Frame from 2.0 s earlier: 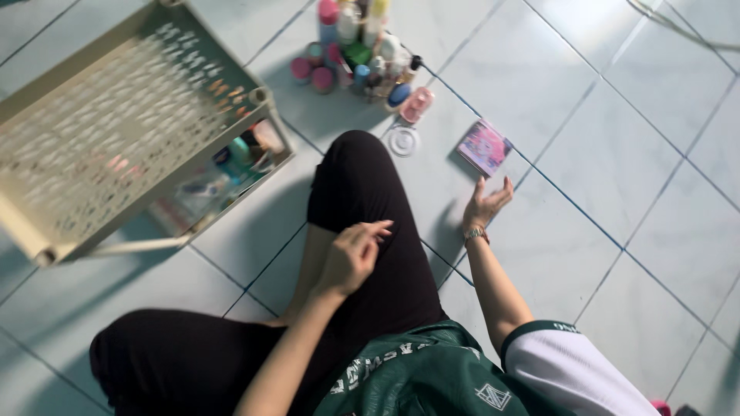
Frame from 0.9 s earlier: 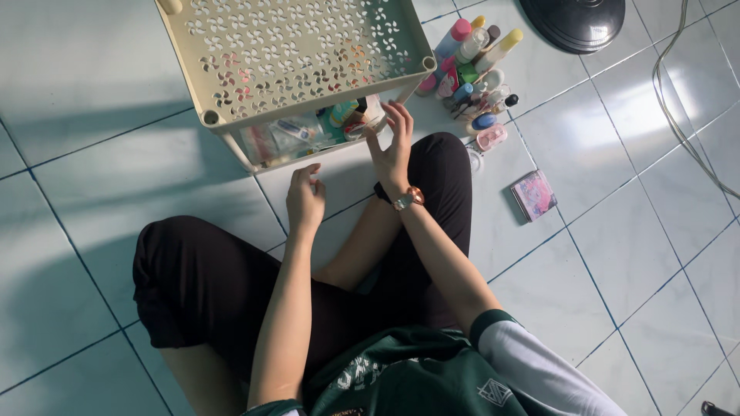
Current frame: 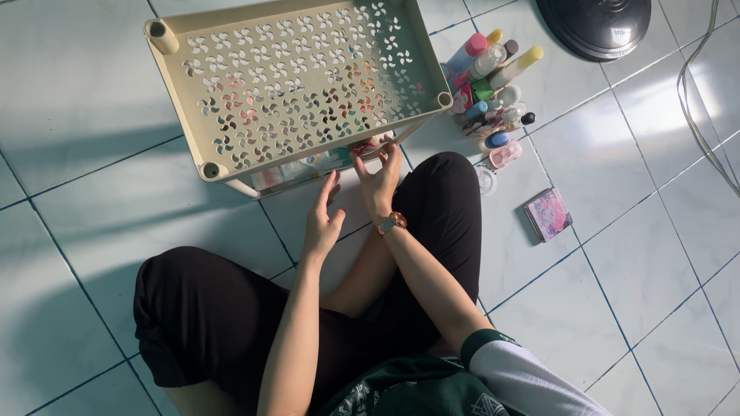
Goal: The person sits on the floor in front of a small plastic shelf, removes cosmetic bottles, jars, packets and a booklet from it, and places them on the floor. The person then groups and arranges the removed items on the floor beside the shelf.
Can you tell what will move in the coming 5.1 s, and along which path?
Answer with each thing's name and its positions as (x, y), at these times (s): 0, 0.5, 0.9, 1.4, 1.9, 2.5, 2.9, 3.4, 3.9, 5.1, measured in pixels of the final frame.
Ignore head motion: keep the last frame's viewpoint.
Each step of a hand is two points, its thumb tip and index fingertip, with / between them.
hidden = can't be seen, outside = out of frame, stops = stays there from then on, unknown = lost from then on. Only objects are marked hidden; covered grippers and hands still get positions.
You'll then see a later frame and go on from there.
red and white cream tube: (365, 148) (358, 169) (342, 194) (344, 193) (378, 225) (482, 284) (530, 282) (547, 272) (583, 236) (590, 235)
left hand: (340, 211)/(333, 171) (324, 188)/(319, 171) (322, 192)/(332, 184) (340, 209)/(337, 201) (367, 244)/(362, 232) (461, 289)/(464, 282) (502, 274)/(508, 271) (497, 265)/(508, 258) (482, 268)/(492, 260) (479, 275)/(488, 266)
right hand: (351, 152)/(386, 131) (345, 180)/(372, 151) (348, 198)/(353, 165) (360, 179)/(351, 172) (382, 229)/(378, 211) (469, 286)/(468, 278) (502, 284)/(502, 278) (523, 276)/(530, 271) (553, 238)/(555, 239) (523, 242)/(549, 252)

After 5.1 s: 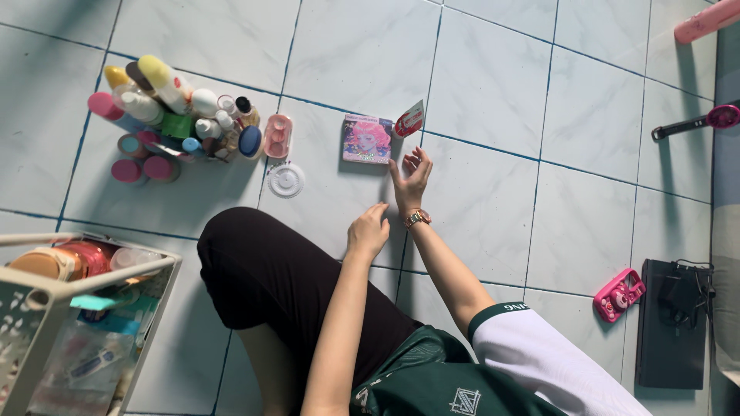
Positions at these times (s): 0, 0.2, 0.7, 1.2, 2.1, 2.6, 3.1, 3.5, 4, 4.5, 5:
clear plastic zip pouch: (84, 364) (84, 364) (84, 364) (84, 364) (84, 364) (84, 364) (84, 364) (112, 372) (104, 381) (102, 380) (137, 363)
left hand: (385, 220)/(386, 204) (388, 226)/(388, 207) (383, 229)/(380, 210) (374, 254)/(370, 236) (193, 345)/(147, 351) (152, 341)/(96, 376) (155, 336)/(108, 363) (159, 334)/(111, 360) (159, 333)/(99, 366) (143, 353)/(93, 376) (139, 349)/(131, 342)
right hand: (390, 159)/(417, 145) (396, 162)/(415, 146) (395, 184)/(405, 167) (378, 200)/(386, 180) (217, 319)/(181, 309) (154, 333)/(111, 325) (134, 324)/(119, 317) (136, 323)/(113, 317) (136, 335)/(100, 332) (173, 335)/(132, 340) (215, 325)/(188, 335)

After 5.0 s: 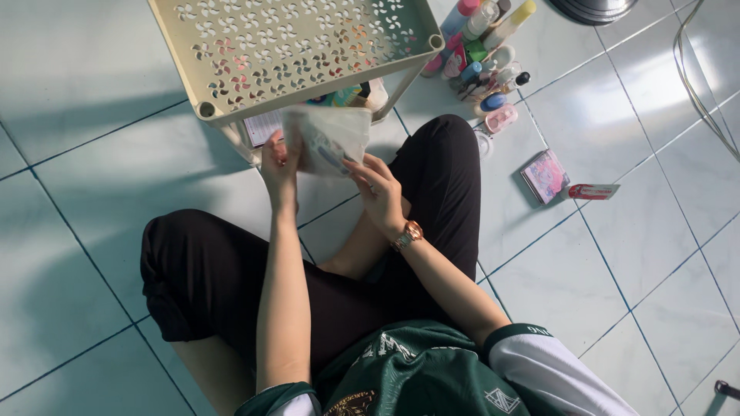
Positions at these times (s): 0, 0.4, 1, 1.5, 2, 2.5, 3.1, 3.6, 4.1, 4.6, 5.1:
clear plastic zip pouch: (327, 140) (341, 164) (348, 174) (413, 211) (496, 223) (527, 241) (512, 212) stops
left hand: (299, 140)/(286, 132) (309, 153)/(310, 163) (308, 161)/(309, 182) (359, 188)/(346, 214) (431, 230)/(431, 221) (475, 236)/(479, 217) (455, 216)/(468, 185) (448, 244)/(476, 216) (449, 232)/(478, 217) (458, 229)/(482, 217) (463, 267)/(479, 251)
right hand: (355, 177)/(348, 162) (363, 166)/(360, 154) (376, 169)/(370, 169) (413, 237)/(408, 206) (469, 245)/(469, 227) (495, 257)/(506, 255) (477, 229)/(517, 234) (482, 229)/(498, 221) (481, 230)/(497, 225) (484, 229)/(499, 225) (502, 238)/(522, 239)

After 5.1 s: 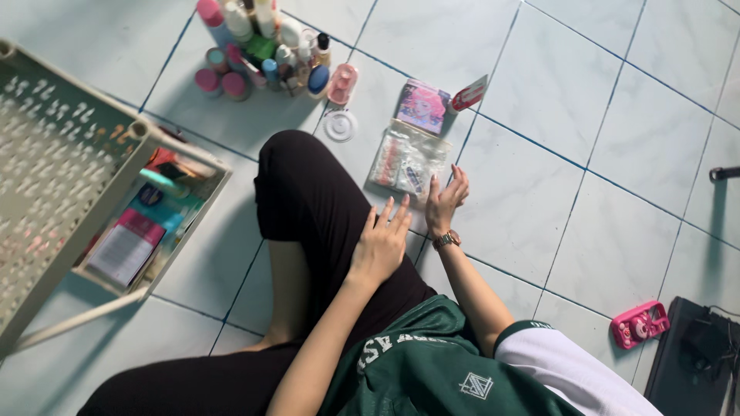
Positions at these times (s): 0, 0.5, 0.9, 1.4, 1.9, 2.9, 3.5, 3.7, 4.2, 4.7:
pink and white card: (126, 246) (126, 246) (126, 246) (126, 246) (126, 246) (126, 246) (135, 256) (133, 255) (131, 253) (240, 257)
left hand: (402, 238)/(407, 214) (364, 258)/(366, 237) (259, 256)/(243, 240) (245, 248)/(219, 238) (218, 243)/(183, 241) (201, 244)/(182, 243) (205, 243)/(185, 242) (203, 242)/(183, 242) (202, 243)/(195, 236) (219, 231)/(255, 234)
right hand: (433, 178)/(451, 165) (357, 194)/(351, 177) (307, 194)/(294, 176) (273, 210)/(258, 183) (214, 246)/(189, 225) (153, 216)/(156, 204) (158, 215)/(159, 203) (156, 211)/(160, 198) (171, 205)/(169, 196) (254, 207)/(245, 194)

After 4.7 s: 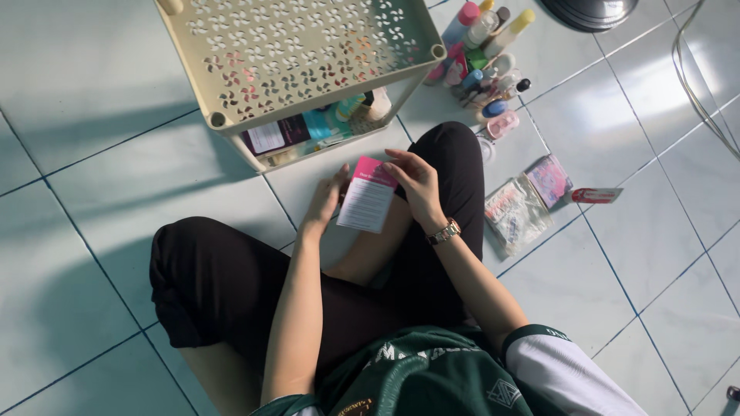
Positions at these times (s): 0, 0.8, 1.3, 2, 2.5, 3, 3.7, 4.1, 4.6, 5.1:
pink and white card: (368, 194) (423, 207) (468, 217) (536, 253) (526, 261) (527, 254) (529, 254) (529, 255) (543, 254) (543, 254)
left hand: (344, 165)/(361, 187) (397, 227)/(393, 242) (442, 239)/(432, 252) (503, 249)/(508, 238) (474, 293)/(499, 271) (468, 286)/(490, 264) (466, 285)/(490, 263) (466, 283)/(493, 263) (468, 286)/(492, 263) (398, 238)/(397, 197)
right hand: (388, 166)/(387, 152) (440, 216)/(435, 201) (466, 251)/(461, 235) (512, 276)/(513, 269) (505, 281)/(514, 280) (507, 273)/(523, 272) (504, 269)/(514, 262) (505, 271)/(521, 265) (491, 265)/(504, 256) (428, 202)/(439, 177)

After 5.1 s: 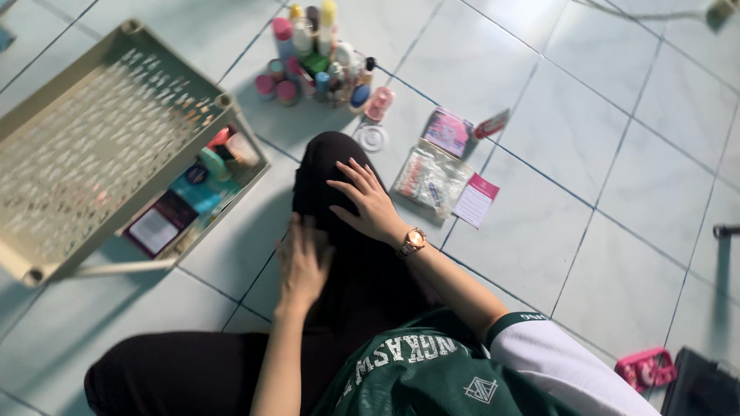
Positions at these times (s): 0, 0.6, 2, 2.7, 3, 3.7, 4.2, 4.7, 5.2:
dark purple card with white panel: (160, 224) (160, 224) (160, 224) (177, 213) (195, 207) (255, 219) (238, 215) (250, 216) (299, 213)
left hand: (333, 252)/(312, 217) (254, 245)/(233, 232) (222, 227)/(200, 222) (220, 225)/(201, 221) (207, 227)/(206, 227) (237, 223)/(248, 219) (229, 231)/(236, 222) (237, 232)/(245, 221) (285, 231)/(293, 221)
right hand: (335, 209)/(330, 183) (244, 249)/(228, 236) (176, 210)/(193, 194) (195, 196)/(201, 174) (225, 195)/(226, 174) (273, 184)/(262, 178) (272, 193)/(266, 188) (290, 209)/(281, 203) (339, 210)/(328, 202)

